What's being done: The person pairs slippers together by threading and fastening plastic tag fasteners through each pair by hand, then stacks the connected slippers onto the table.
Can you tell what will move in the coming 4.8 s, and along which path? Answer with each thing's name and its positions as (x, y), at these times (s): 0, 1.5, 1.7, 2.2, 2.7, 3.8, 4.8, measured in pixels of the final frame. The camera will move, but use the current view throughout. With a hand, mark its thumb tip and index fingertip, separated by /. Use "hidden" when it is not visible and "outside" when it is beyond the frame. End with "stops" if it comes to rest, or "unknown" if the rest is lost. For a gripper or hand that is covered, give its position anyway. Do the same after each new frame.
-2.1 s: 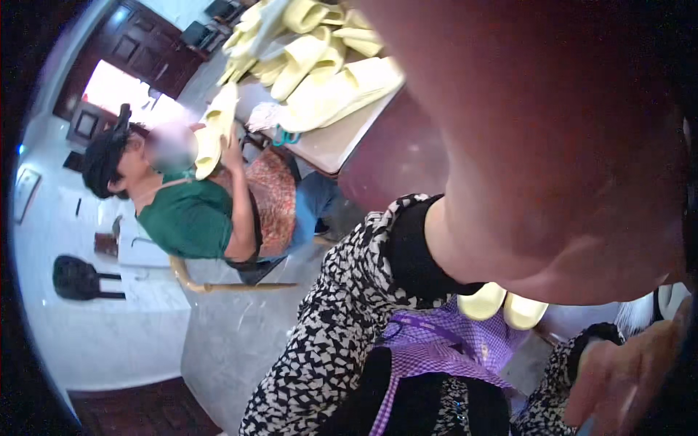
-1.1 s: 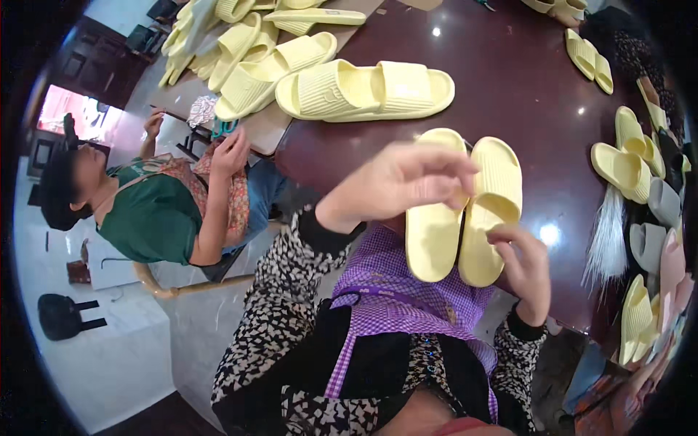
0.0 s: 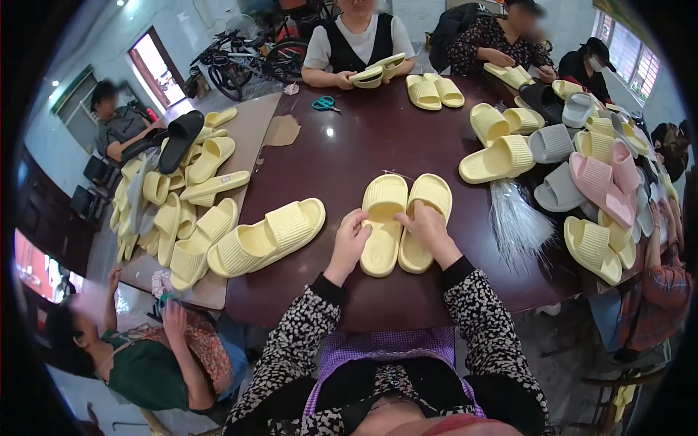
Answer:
joined pair of yellow slippers: (404, 220) (407, 215) (408, 215) (459, 209) (614, 114) hidden hidden
yellow slipper (left foot): (246, 247) (246, 247) (246, 247) (246, 247) (246, 247) (243, 250) (307, 223)
yellow slipper (right foot): (292, 227) (292, 227) (292, 227) (292, 227) (292, 227) (292, 225) (331, 190)
left hand: (367, 227)/(366, 215) (360, 221)/(359, 213) (354, 220)/(355, 214) (349, 219)/(352, 214) (350, 219)/(352, 214) (259, 240)/(247, 230) (281, 236)/(286, 223)
right hand: (395, 217)/(414, 215) (404, 206)/(415, 210) (408, 204)/(415, 208) (470, 208)/(469, 204) (634, 130)/(637, 120) (511, 214)/(508, 199) (420, 241)/(415, 227)

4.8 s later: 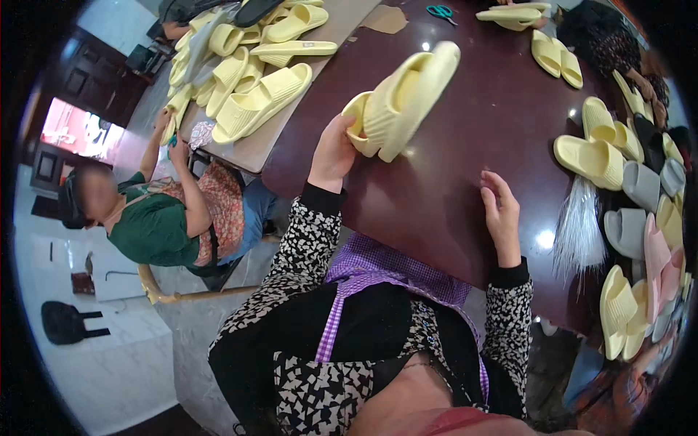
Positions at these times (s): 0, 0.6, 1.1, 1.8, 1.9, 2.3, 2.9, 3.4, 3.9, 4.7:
yellow slipper (left foot): (382, 114) (371, 89) (414, 138) (392, 150) (409, 150) (410, 144) stops
yellow slipper (right foot): (420, 93) (451, 127) (482, 167) (477, 201) (472, 190) (471, 185) stops
left hand: (349, 117)/(359, 107) (366, 114)/(398, 113) (399, 144)/(376, 113) (371, 139)/(383, 106) (395, 144)/(413, 118) (438, 170)/(448, 152) (472, 222)/(481, 214) (469, 218)/(477, 212) (470, 212)/(477, 206) (474, 221)/(476, 215)
right hand: (486, 189)/(488, 173) (487, 185)/(491, 170) (506, 195)/(507, 173) (528, 166)/(522, 161) (520, 151)/(520, 146) (569, 192)/(574, 189) (557, 218)/(561, 213) (553, 218)/(558, 211) (568, 223)/(574, 217) (583, 233)/(589, 224)

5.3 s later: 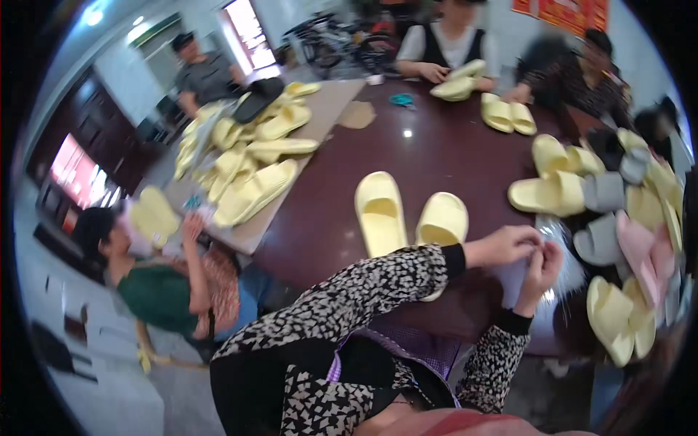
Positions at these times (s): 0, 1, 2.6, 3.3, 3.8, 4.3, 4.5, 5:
clear plastic tag fastener: (542, 242) (492, 198) (400, 244) (411, 247) (407, 236) (417, 234) (415, 243) (404, 263)
left hand: (530, 251)/(537, 243) (468, 208)/(469, 210) (379, 262)/(380, 261) (388, 266)/(389, 266) (384, 265)/(383, 265) (393, 264)/(392, 263) (394, 265)/(393, 265) (387, 269)/(386, 268)
right hand: (539, 248)/(544, 242) (551, 245)/(547, 240) (513, 343)/(525, 324) unknown

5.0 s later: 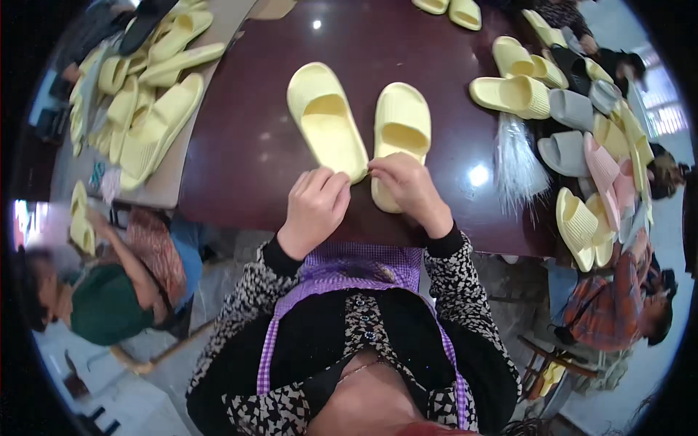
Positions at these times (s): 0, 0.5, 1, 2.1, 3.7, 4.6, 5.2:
clear plastic tag fastener: (361, 174) (375, 211) (380, 185) (399, 110) (356, 82) (374, 103) (375, 104)
left hand: (342, 186)/(342, 185) (354, 213)/(358, 208) (359, 195)/(360, 192) (370, 143)/(365, 146) (338, 104)/(340, 91) (367, 106)/(370, 107) (366, 102)/(369, 102)
right hand: (377, 175)/(373, 163) (396, 213)/(397, 211) (394, 185)/(395, 186) (428, 96)/(431, 98) (374, 67)/(372, 63) (384, 109)/(380, 101) (387, 109)/(385, 104)

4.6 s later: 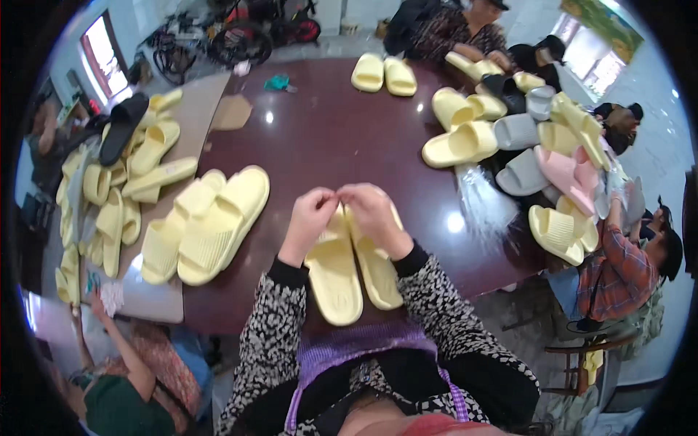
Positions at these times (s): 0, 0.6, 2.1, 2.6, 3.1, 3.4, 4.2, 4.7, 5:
left hand: (333, 200)/(335, 199) (330, 198)/(333, 197) (334, 203)/(337, 206) (334, 207)/(338, 208) (334, 207)/(339, 208) (335, 205)/(338, 206) (336, 206)/(339, 204) (317, 200)/(321, 190) (285, 193)/(288, 189)

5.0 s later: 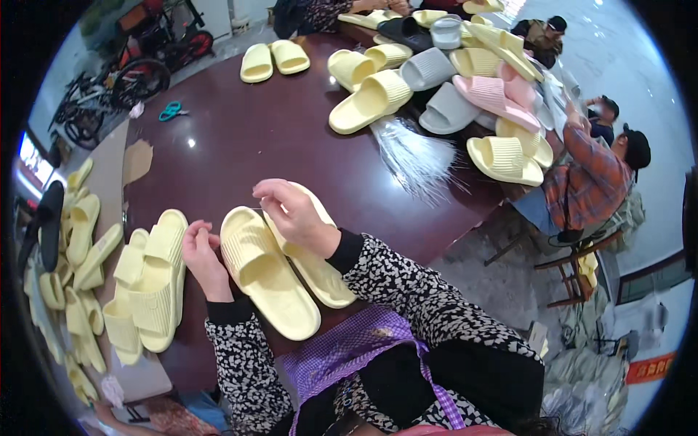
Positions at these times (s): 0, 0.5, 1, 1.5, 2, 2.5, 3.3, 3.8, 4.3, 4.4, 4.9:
yellow slipper (left foot): (268, 272) (268, 272) (267, 268) (343, 228) (406, 64) (388, 76) (265, 188) outside stops
yellow slipper (right foot): (316, 257) (296, 225) (294, 216) (358, 159) (438, 48) (416, 50) hidden hidden (142, 351) stops
left hand: (202, 225)/(204, 220) (202, 222)/(203, 218) (211, 214)/(212, 209) (211, 219)/(211, 214) (214, 222)/(215, 216) (216, 220)/(216, 213) outside/(74, 325) unknown
right hand: (267, 203)/(262, 192) (288, 261)/(283, 229) (278, 238)/(268, 211) (350, 182)/(332, 165) (417, 70)/(413, 52) (410, 79)/(406, 68) (293, 232)/(284, 230) (296, 226)/(289, 224) (301, 226)/(294, 224) stops

